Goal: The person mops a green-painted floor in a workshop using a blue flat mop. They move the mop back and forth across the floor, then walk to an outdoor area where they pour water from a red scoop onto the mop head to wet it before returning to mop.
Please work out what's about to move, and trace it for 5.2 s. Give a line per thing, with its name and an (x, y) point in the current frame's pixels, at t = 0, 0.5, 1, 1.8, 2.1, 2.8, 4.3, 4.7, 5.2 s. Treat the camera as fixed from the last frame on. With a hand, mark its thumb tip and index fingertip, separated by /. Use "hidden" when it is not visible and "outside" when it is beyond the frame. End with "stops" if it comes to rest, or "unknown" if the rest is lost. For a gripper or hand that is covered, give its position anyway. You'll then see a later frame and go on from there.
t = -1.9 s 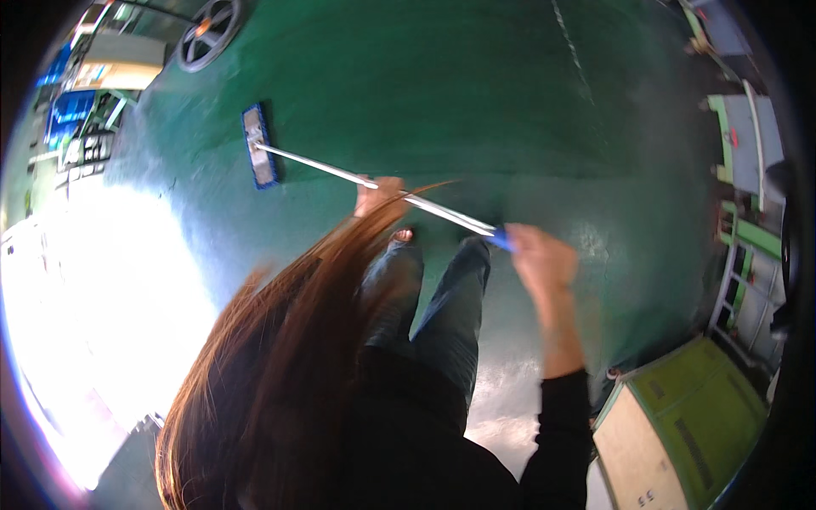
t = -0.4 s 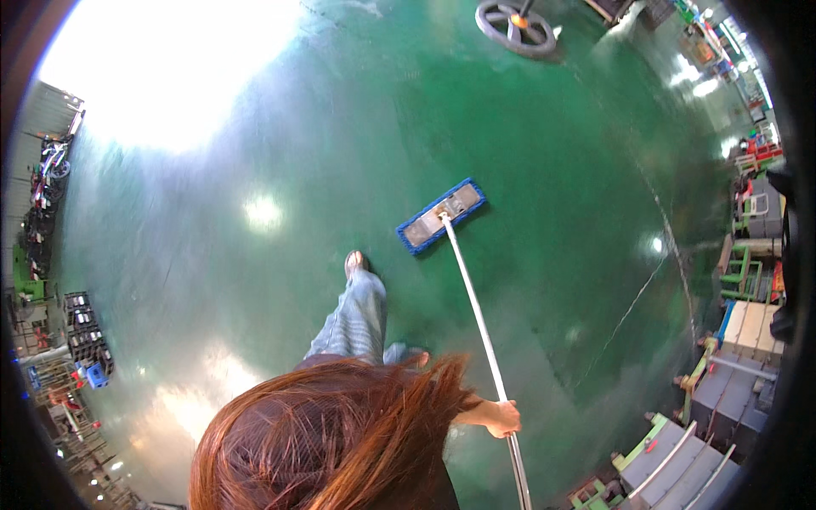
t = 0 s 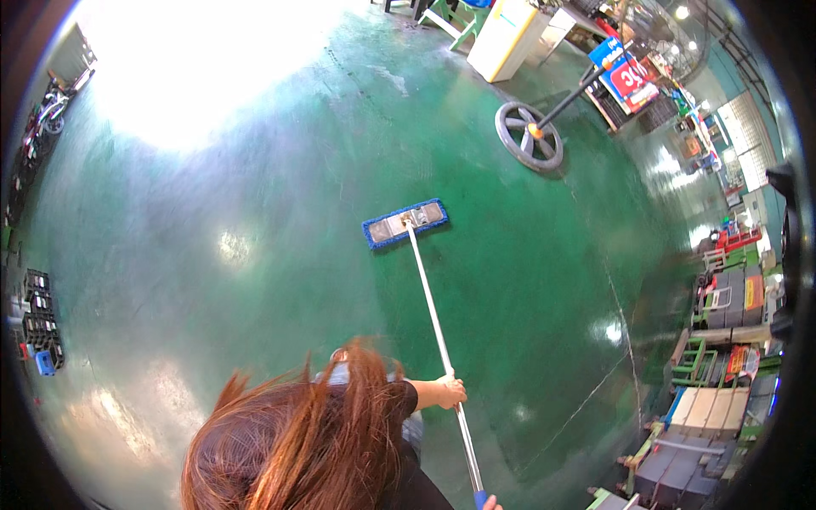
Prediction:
blue flat mop with metal handle: (405, 223) (376, 78) (334, 5) outside outside outside outside outside outside
left hand: (448, 408)/(452, 403) (426, 203)/(433, 197) (298, 119)/(297, 124) (259, 45)/(258, 50) (253, 36)/(253, 40) outside outside outside outside
right hand: (490, 501)/(487, 509) (469, 236)/(483, 229) (397, 65)/(402, 59) outside outside outside outside outside outside

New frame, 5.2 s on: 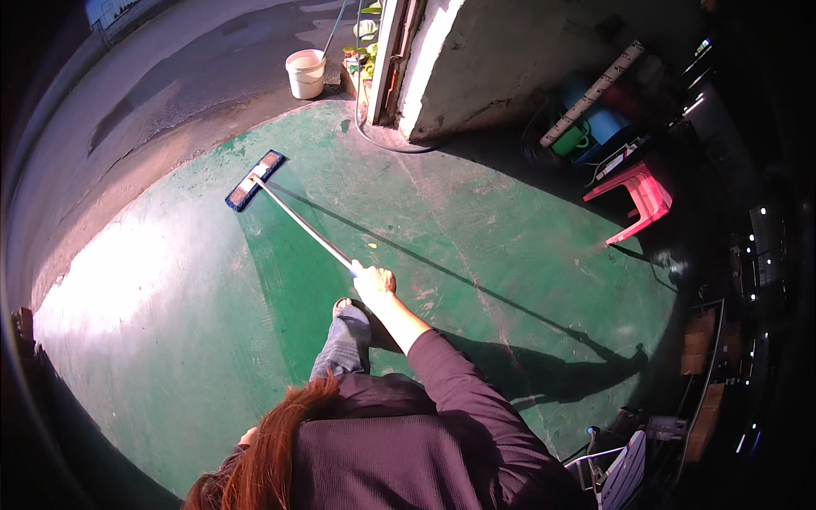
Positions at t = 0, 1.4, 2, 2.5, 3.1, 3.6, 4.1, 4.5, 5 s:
blue flat mop with metal handle: (255, 180) (384, 105) (432, 116) (431, 115) (376, 131) (387, 74) (337, 38) (294, 91) (283, 108)
left hand: (276, 392)/(270, 390) (426, 165)/(429, 170) (496, 173)/(499, 177) (500, 174)/(500, 179) (517, 196)/(504, 210) (464, 132)/(448, 134) (339, 65)/(337, 71) (273, 73)/(271, 82) (244, 110)/(250, 116)
right hand: (361, 273)/(359, 267) (554, 129)/(552, 129) (540, 112)/(536, 109) (549, 106)/(549, 108) (555, 144)/(551, 138) (488, 102)/(482, 103) outside (332, 15)/(329, 17) (356, 65)/(358, 68)

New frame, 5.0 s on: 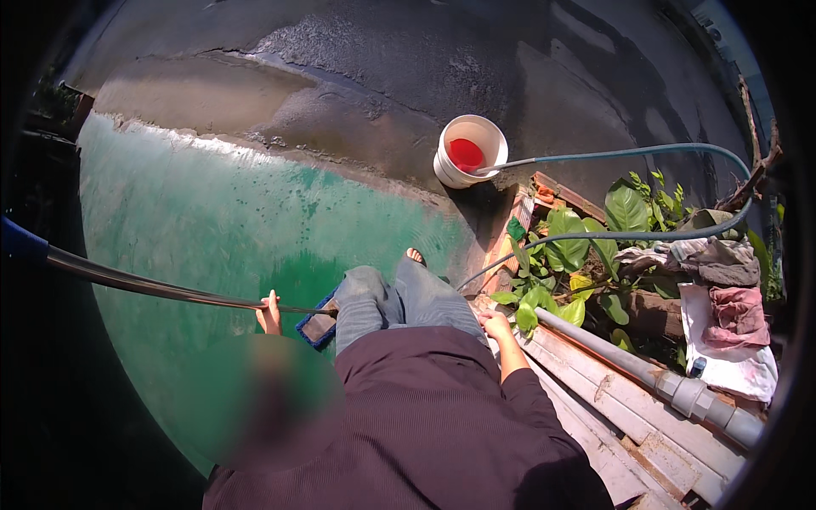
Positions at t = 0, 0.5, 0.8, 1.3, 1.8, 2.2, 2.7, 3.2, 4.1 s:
blue flat mop with metal handle: (325, 319) (343, 232) (355, 133) (384, 64) (375, 95) (373, 101) (375, 90) (378, 113) (382, 116)
left hand: (270, 290)/(276, 301) (255, 221)/(262, 239) (249, 136)/(256, 150) (276, 34)/(285, 47) (180, 7)/(173, 25) (204, 61)/(206, 77) (263, 145)/(274, 148) (313, 219)/(319, 222) (317, 198)/(319, 204)
right hand: (477, 318)/(477, 317) (467, 229)/(464, 228) (453, 209)/(454, 208) (416, 206)/(420, 204) (428, 102)/(439, 115) (388, 92)/(395, 90) (373, 99)/(369, 95) (426, 106)/(423, 101) (464, 167)/(467, 168)

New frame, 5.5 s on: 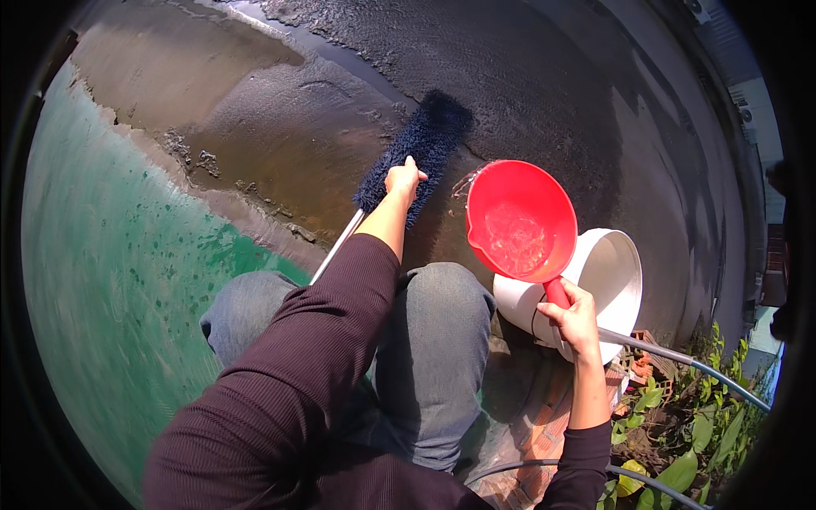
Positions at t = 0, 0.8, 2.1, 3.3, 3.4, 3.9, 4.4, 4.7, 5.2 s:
red plastic water scoop: (522, 222) (456, 191) (525, 98) (568, 297) (568, 306) (620, 297) (585, 244) (461, 213) (462, 171)
left hand: (409, 156)/(420, 180) (411, 160)/(437, 174) (479, 93)/(442, 34) (362, 170)/(365, 169) (366, 179)/(370, 179) (359, 199)/(356, 194) (383, 212)/(357, 206) (386, 201)/(361, 202) (377, 176)/(357, 207)
right hand: (543, 306)/(546, 284) (488, 251)/(494, 232) (560, 127)/(556, 125) (557, 290)/(562, 291) (557, 292)/(563, 291) (640, 333)/(632, 331) (616, 301)/(605, 292) (496, 244)/(512, 223) (491, 194)/(510, 176)

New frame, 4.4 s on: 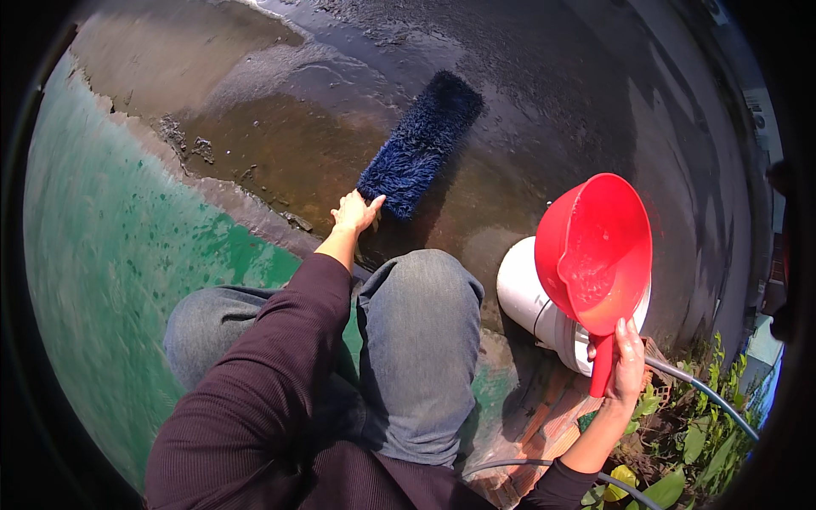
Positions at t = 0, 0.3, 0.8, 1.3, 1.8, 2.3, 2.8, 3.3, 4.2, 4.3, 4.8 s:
blue flat mop with metal handle: (420, 144) (419, 142) (407, 140) (369, 158) (365, 142) (401, 115) (438, 113) (443, 113) (432, 112) (420, 110) (384, 104)
red plastic water scoop: (595, 255) (464, 208) (466, 162) (433, 129) (410, 90) (476, 76) (611, 298) (568, 282) (625, 303) (645, 295) (508, 141)
left hand: (383, 200)/(356, 193) (386, 190)/(361, 189) (376, 163)/(355, 196) (332, 156)/(308, 183) (333, 133)/(293, 162) (358, 80)/(321, 109) (379, 59)/(334, 85) (387, 88)/(329, 102) (376, 85)/(330, 92) (371, 90)/(326, 95) (358, 100)/(307, 51)
right hand: (622, 319)/(612, 307) (500, 243)/(518, 220) (497, 188)/(518, 169) (465, 155)/(489, 126) (428, 113)/(448, 75) (504, 114)/(495, 71) (637, 308)/(645, 303) (562, 278)/(567, 276) (638, 347)/(636, 336) (659, 347)/(661, 330) (565, 186)/(565, 157)

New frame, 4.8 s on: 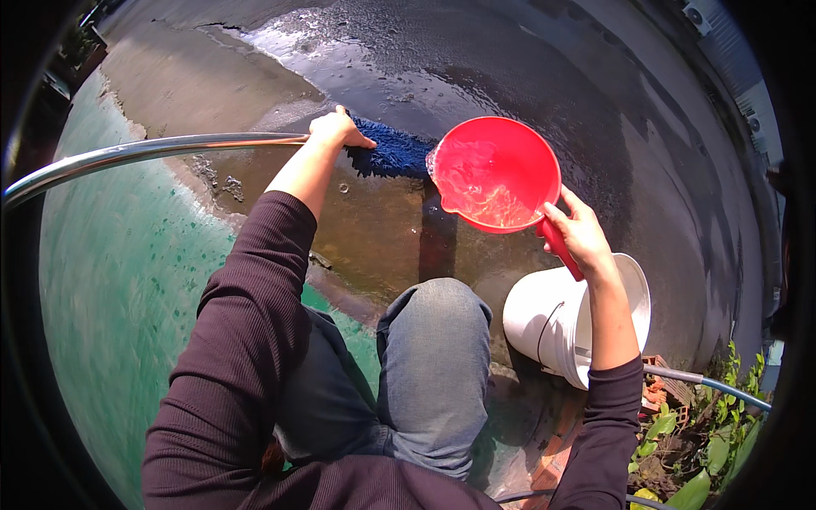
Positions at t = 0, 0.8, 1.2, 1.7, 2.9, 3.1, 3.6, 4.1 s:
blue flat mop with metal handle: (395, 150) (408, 154) (402, 155) (375, 187) (368, 217) (354, 234) (368, 222) (364, 221)
red plastic water scoop: (496, 175) (466, 101) (461, 97) (456, 128) (461, 182) (405, 192) (463, 165) (462, 169)
left hand: (374, 148)/(331, 105) (387, 137)/(381, 95) (367, 150)/(351, 100) (331, 207)/(296, 211) (337, 275)/(322, 279) (326, 277)/(319, 272) (323, 286)/(309, 283) (329, 275)/(312, 283)
right hand: (545, 205)/(546, 183) (492, 104)/(510, 85) (478, 108)/(496, 86) (471, 169)/(489, 150) (462, 233)/(470, 225) (425, 242)/(427, 227) (471, 209)/(478, 203) (478, 211)/(485, 208)

